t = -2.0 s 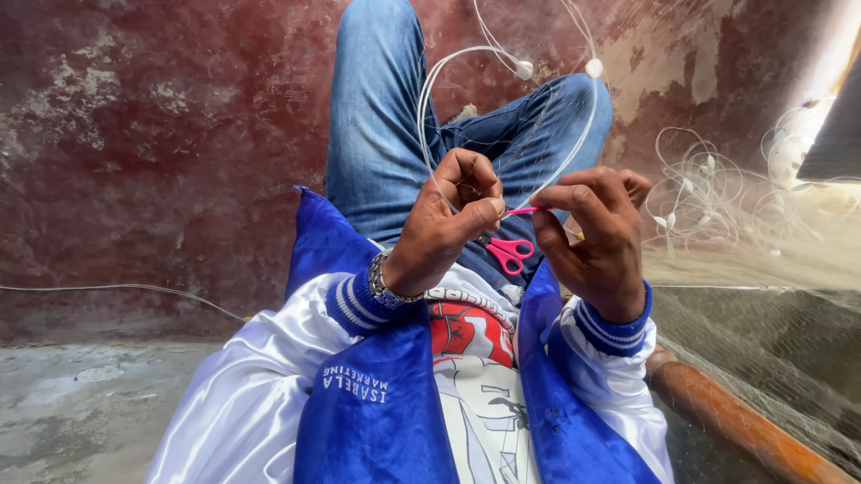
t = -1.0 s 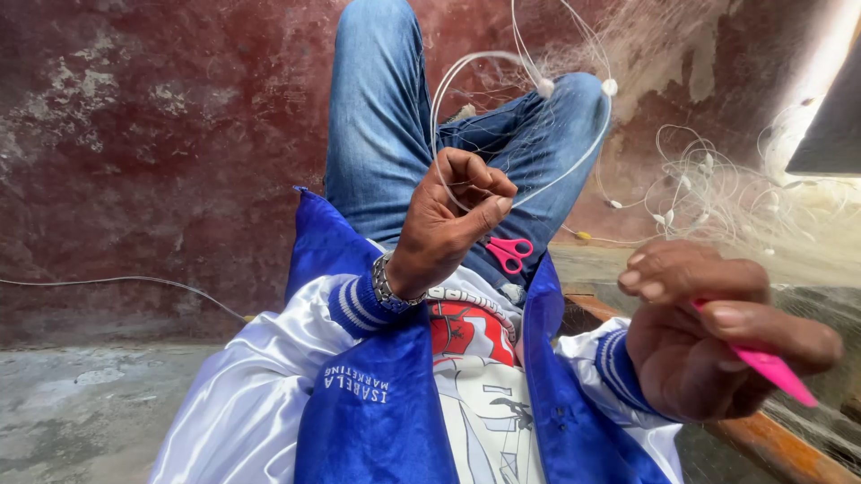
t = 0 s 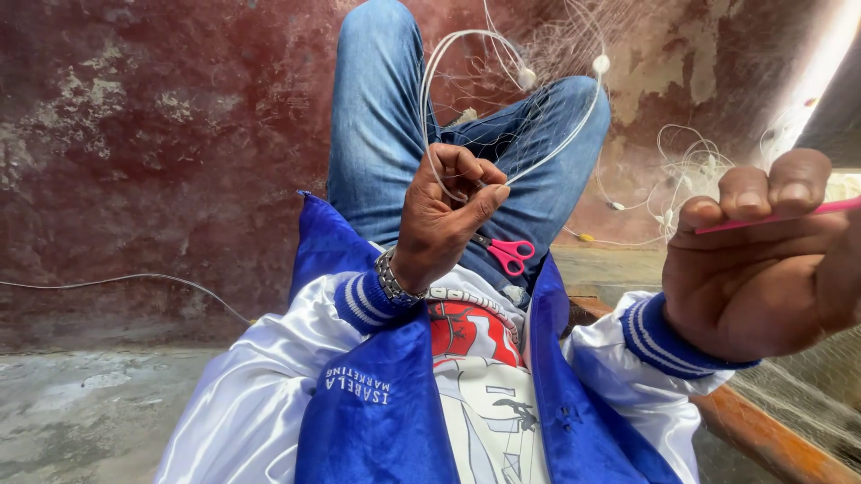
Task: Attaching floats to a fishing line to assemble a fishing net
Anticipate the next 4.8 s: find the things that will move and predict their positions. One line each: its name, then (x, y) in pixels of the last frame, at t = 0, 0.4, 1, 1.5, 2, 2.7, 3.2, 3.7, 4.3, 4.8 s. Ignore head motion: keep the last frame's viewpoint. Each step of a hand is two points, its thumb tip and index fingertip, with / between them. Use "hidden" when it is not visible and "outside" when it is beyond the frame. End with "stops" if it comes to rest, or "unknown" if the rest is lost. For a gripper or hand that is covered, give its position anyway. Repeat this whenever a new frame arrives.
pink netting needle: (783, 215) (753, 318) (536, 212) (503, 209) (447, 390) (727, 358) (568, 177) (539, 178) (419, 342) (549, 211)
white net line with floats: (500, 187) (489, 179) (480, 211) (482, 226) (493, 216) (501, 215) (497, 227) (489, 228) (501, 220) (507, 220)
left hand: (502, 190)/(476, 174) (491, 179)/(464, 163) (462, 165)/(464, 165) (480, 181)/(484, 181) (490, 193)/(480, 186) (503, 205)/(505, 159) (483, 191)/(490, 196) (492, 199)/(495, 203) (512, 219)/(504, 214) (506, 198)/(503, 204)
right hand: outside/(822, 210) (741, 317)/(689, 307) (536, 221)/(526, 213) (503, 228)/(518, 194) (452, 348)/(448, 359) (717, 371)/(700, 357) (583, 183)/(574, 164) (536, 183)/(544, 152) (427, 345)/(406, 332) (547, 202)/(542, 194)

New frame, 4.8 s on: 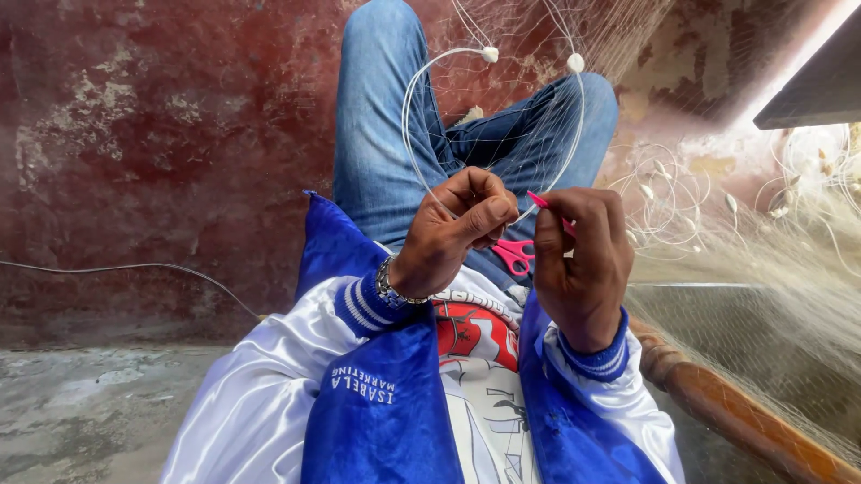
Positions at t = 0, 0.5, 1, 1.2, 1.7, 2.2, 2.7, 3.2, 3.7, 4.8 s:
pink netting needle: (552, 212) (560, 267) (570, 425) (674, 472) (515, 409) (529, 188) (557, 234) (685, 360) (513, 207) (497, 247)
pink-handled scissors: (507, 251) (507, 251) (507, 251) (507, 251) (507, 251) (507, 251) (507, 251) (507, 251) (507, 251) (563, 229)
white net line with floats: (509, 222) (506, 213) (501, 193) (497, 190) (494, 190) (503, 207) (512, 206) (496, 190) (494, 207) (508, 223)
left hand: (508, 200)/(505, 205) (501, 198)/(502, 196) (498, 194)/(475, 189) (498, 193)/(470, 194) (529, 207)/(492, 200) (494, 170)/(486, 201) (512, 183)/(506, 208) (510, 198)/(473, 196) (517, 213)/(518, 198) (494, 209)/(501, 205)
right hand: (549, 204)/(543, 196) (535, 302)/(537, 267) (565, 419)/(530, 399) (641, 452)/(630, 443) (509, 427)/(505, 399) (541, 187)/(539, 180) (534, 242)/(543, 222) (667, 372)/(646, 341) (514, 213)/(517, 203) (557, 239)/(551, 217)

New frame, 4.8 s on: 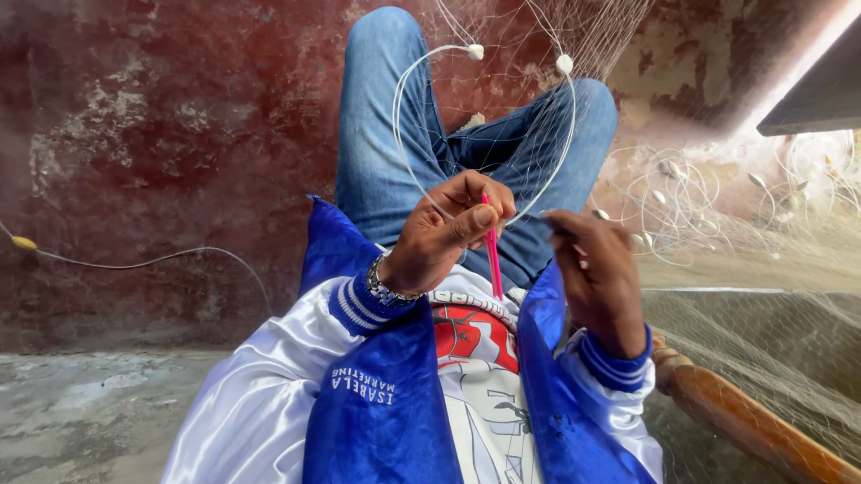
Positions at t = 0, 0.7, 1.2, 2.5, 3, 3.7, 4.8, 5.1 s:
pink netting needle: (492, 247) (497, 257) (496, 258) (508, 166) (559, 204) (577, 104) (613, 185) (603, 145)
pink-handled scissors: (560, 231) (564, 205) (566, 204) (518, 251) stops
white net line with floats: (503, 225) (513, 231) (512, 231) (520, 175) (470, 173) (559, 104) (502, 139) (488, 117)
left hand: (489, 210)/(497, 207) (501, 223)/(505, 224) (500, 223)/(504, 224) (498, 164)/(501, 164) (405, 142)/(429, 122) (484, 206)/(486, 181) outside (294, 70)/(288, 61)
right hand: (553, 241)/(547, 219) (548, 197)/(551, 188) (546, 198)/(547, 181) (521, 215)/(529, 192) (544, 229)/(532, 238) (585, 82)/(558, 80) (675, 176)/(655, 194) (653, 108)/(654, 97)

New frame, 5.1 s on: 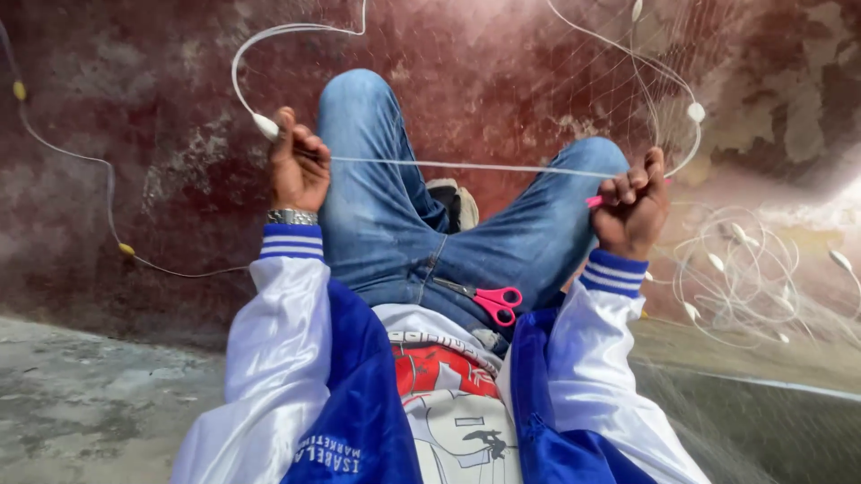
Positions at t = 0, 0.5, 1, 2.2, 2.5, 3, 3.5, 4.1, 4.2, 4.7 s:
pink netting needle: (600, 200) (607, 193) (609, 189) (626, 189) stops
white net line with floats: (464, 165) (461, 149) (461, 150) (464, 149) (465, 149) (465, 149) (466, 148) (467, 145) (468, 149) (468, 153)
left hand: (286, 119)/(286, 113) (270, 109)/(282, 114) (272, 121)/(279, 132) (278, 122)/(287, 141) (279, 122)/(286, 140) (278, 122)/(286, 139) (279, 122)/(287, 139) (278, 120)/(286, 128) (269, 122)/(284, 130) (261, 125)/(282, 133)
right hand: (654, 164)/(656, 153) (665, 166)/(661, 159) (666, 167)/(665, 156) (675, 171)/(668, 163) stops

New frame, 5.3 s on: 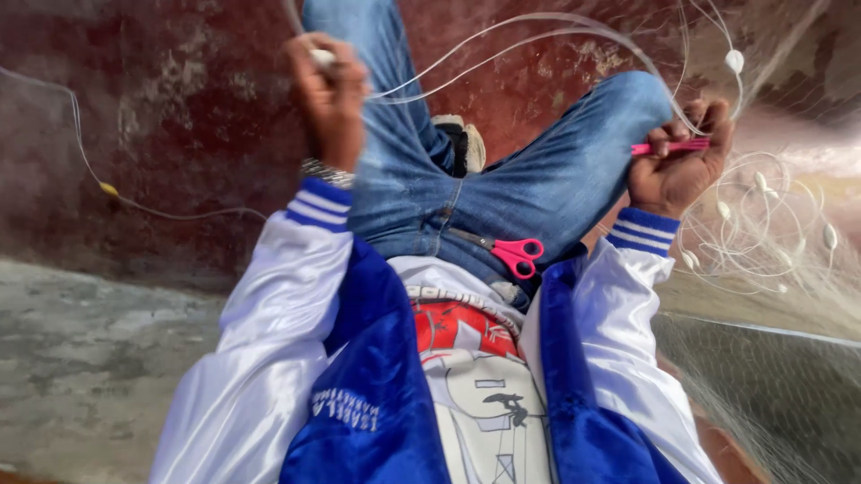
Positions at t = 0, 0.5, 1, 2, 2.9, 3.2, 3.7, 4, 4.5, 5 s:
pink netting needle: (670, 147) (570, 211) (503, 183) (609, 191) (713, 296) (674, 264) (559, 232) (537, 227) (532, 235) (670, 278)
white net line with floats: (518, 30) outside outside (559, 48) (570, 116) (563, 104) (552, 124) (529, 109) (514, 122) (583, 202)
left hand: (348, 53)/(334, 49) (538, 118)/(527, 115) (580, 128)/(581, 93) outside outside outside (514, 6)/(530, 82) (528, 25)/(547, 58) (528, 20)/(535, 27) (512, 158)/(506, 149)
right hand: (727, 121)/(720, 105) (626, 166)/(606, 166) (600, 135)/(573, 124) (713, 179)/(695, 164) (820, 303)/(788, 293) (769, 255)/(762, 248) (669, 202)/(656, 162) (648, 185)/(618, 175) (630, 194)/(613, 163) (749, 266)/(738, 266)

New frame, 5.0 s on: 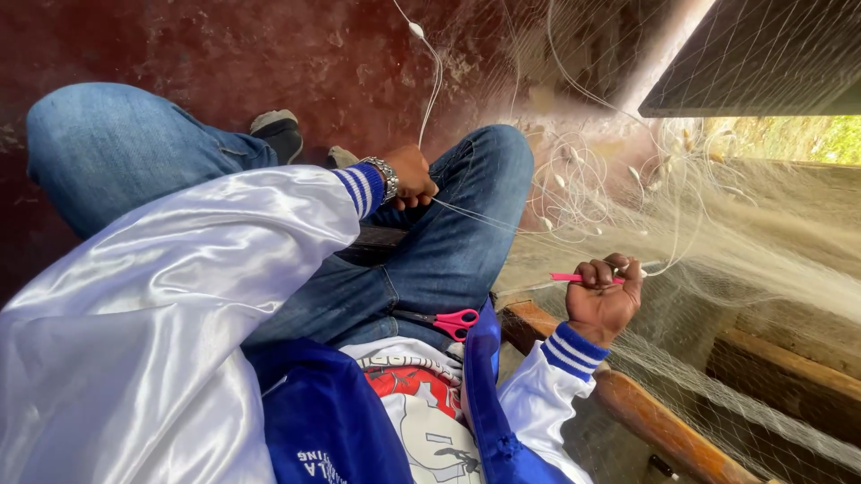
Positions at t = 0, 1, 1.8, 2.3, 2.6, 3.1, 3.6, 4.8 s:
pink netting needle: (587, 278) (493, 262) (568, 310) (598, 328) (596, 337) (608, 331) (604, 322) (566, 339)
white net line with floats: (511, 229) (489, 208) (548, 178) (537, 242) (521, 249) (533, 266) (529, 269) (514, 248)
left hand: (435, 193)/(428, 185) (487, 199)/(473, 172) outside/(424, 13) (385, 120)/(385, 128) (382, 172)/(376, 143) (399, 173)/(395, 174) (380, 166)/(379, 179) (410, 175)/(408, 164)
right hand: (636, 262)/(630, 263) (518, 225)/(508, 205) (634, 281)/(622, 272) (650, 315)/(642, 309) (647, 324)/(637, 320) (668, 331)/(656, 322) (659, 317)/(648, 312) (598, 298)/(589, 280)

